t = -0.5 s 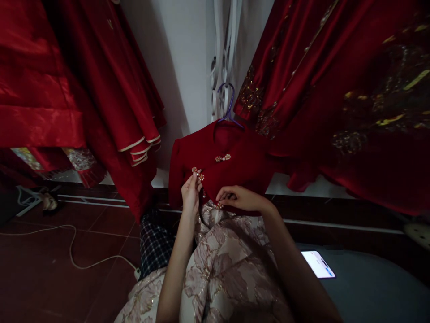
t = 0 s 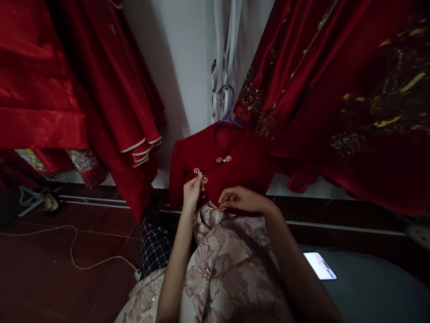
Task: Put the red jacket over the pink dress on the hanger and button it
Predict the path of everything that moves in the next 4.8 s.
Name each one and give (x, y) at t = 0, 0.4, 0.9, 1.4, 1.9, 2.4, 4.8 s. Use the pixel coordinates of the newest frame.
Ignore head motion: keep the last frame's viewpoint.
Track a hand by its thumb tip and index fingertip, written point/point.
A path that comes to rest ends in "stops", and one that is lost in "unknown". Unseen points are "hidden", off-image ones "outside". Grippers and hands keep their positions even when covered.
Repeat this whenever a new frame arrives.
red jacket with flower clasps: (222, 167) (223, 170) (221, 170) (224, 145) (222, 149) (177, 192) (192, 183)
pink floral brocade dress: (223, 271) (223, 271) (223, 271) (223, 271) (224, 243) (224, 242) (226, 246)
left hand: (202, 174)/(207, 175) (228, 162)/(227, 159) (224, 160)/(225, 160) (195, 149)/(196, 132) (174, 160)/(179, 157) (185, 175)/(186, 176) (227, 188)/(223, 183)
right hand: (223, 206)/(220, 205) (223, 206)/(220, 205) (227, 158)/(224, 154) (237, 143)/(256, 141) (268, 146)/(271, 151) (273, 143)/(272, 143) (288, 158)/(285, 158)

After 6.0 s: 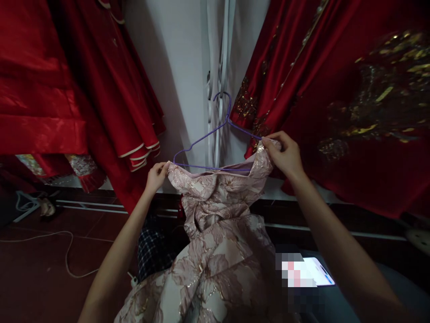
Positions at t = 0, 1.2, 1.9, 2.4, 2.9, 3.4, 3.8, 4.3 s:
red jacket with flower clasps: (181, 210) (182, 212) (170, 177) (177, 174) (184, 164) (213, 155) (223, 161) (223, 160)
left hand: (168, 166)/(170, 165) (186, 210)/(185, 201) (193, 133)/(191, 136) (201, 129)/(199, 136) unknown
right hand: (264, 140)/(264, 141) (259, 143)/(260, 144) (260, 146)/(261, 146) (219, 151)/(221, 160) (209, 158)/(209, 161) (267, 146)/(264, 138) (312, 164)/(308, 159) (263, 159)/(270, 151)

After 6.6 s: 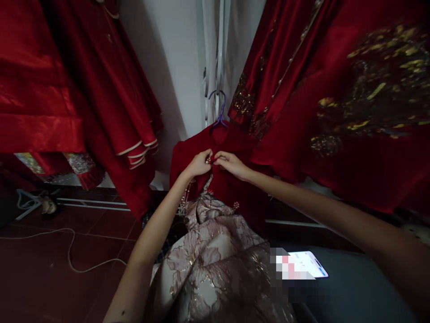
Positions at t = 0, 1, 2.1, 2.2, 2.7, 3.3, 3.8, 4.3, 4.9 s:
red jacket with flower clasps: (220, 170) (217, 168) (211, 168) (210, 168) (212, 168) (209, 166) (213, 167) stops
left hand: (211, 165)/(215, 161) (209, 170)/(210, 165) (208, 170)/(210, 168) (209, 172)/(210, 169) (209, 172)/(211, 168) (209, 173)/(211, 169) (213, 172)/(214, 170) (214, 173)/(213, 170) (213, 170)/(215, 167)
right hand: (214, 162)/(213, 160) (214, 167)/(213, 165) stops

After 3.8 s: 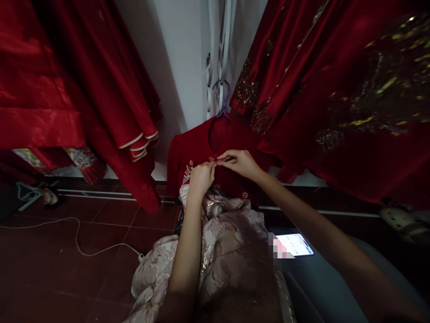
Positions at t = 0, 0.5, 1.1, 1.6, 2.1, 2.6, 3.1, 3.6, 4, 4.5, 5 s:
left hand: (216, 167)/(217, 164) (217, 167)/(216, 164) (216, 164)/(218, 161) (216, 156)/(219, 154) (216, 156)/(217, 155) (219, 159)/(218, 155) (219, 159)/(217, 154) (217, 162)/(217, 157) (216, 160)/(218, 156) (217, 160)/(221, 156) (233, 186)/(225, 173)
right hand: (220, 164)/(217, 160) (218, 165)/(217, 161) (219, 162)/(218, 158) (220, 155)/(218, 150) (219, 156)/(218, 152) (221, 158)/(220, 153) (221, 157)/(221, 152) (220, 159)/(220, 153) (221, 160)/(221, 152) (220, 154)/(223, 151) (223, 161)/(226, 154)

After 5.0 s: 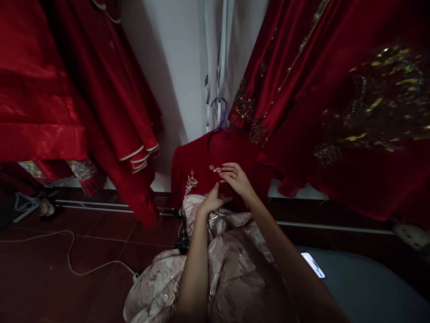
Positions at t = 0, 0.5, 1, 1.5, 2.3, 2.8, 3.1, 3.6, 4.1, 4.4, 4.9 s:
left hand: (233, 199)/(225, 186) (200, 177)/(200, 174) (209, 195)/(209, 191) (208, 197)/(208, 195) (201, 184)/(196, 175) (193, 181)/(193, 175) stops
right hand: (222, 174)/(225, 167) (225, 187)/(220, 181) (214, 192)/(217, 190) (209, 198)/(210, 190) (218, 194)/(220, 193) (201, 180)/(202, 179) (197, 179)/(198, 178) stops

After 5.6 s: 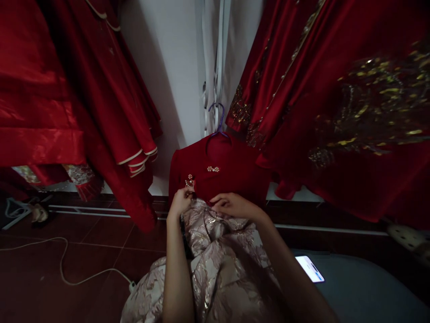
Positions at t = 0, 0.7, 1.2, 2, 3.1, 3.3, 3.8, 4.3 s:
left hand: (192, 198)/(197, 193) (194, 199)/(189, 178) (195, 198)/(190, 180) (205, 211)/(207, 212) (196, 195)/(195, 192) (204, 202)/(204, 194) (200, 201)/(200, 198) (204, 206)/(201, 200)
right hand: (214, 210)/(210, 205) (206, 208)/(208, 203) (218, 191)/(218, 194) (227, 211)/(227, 205) (219, 198)/(223, 196) (207, 199)/(210, 199) stops

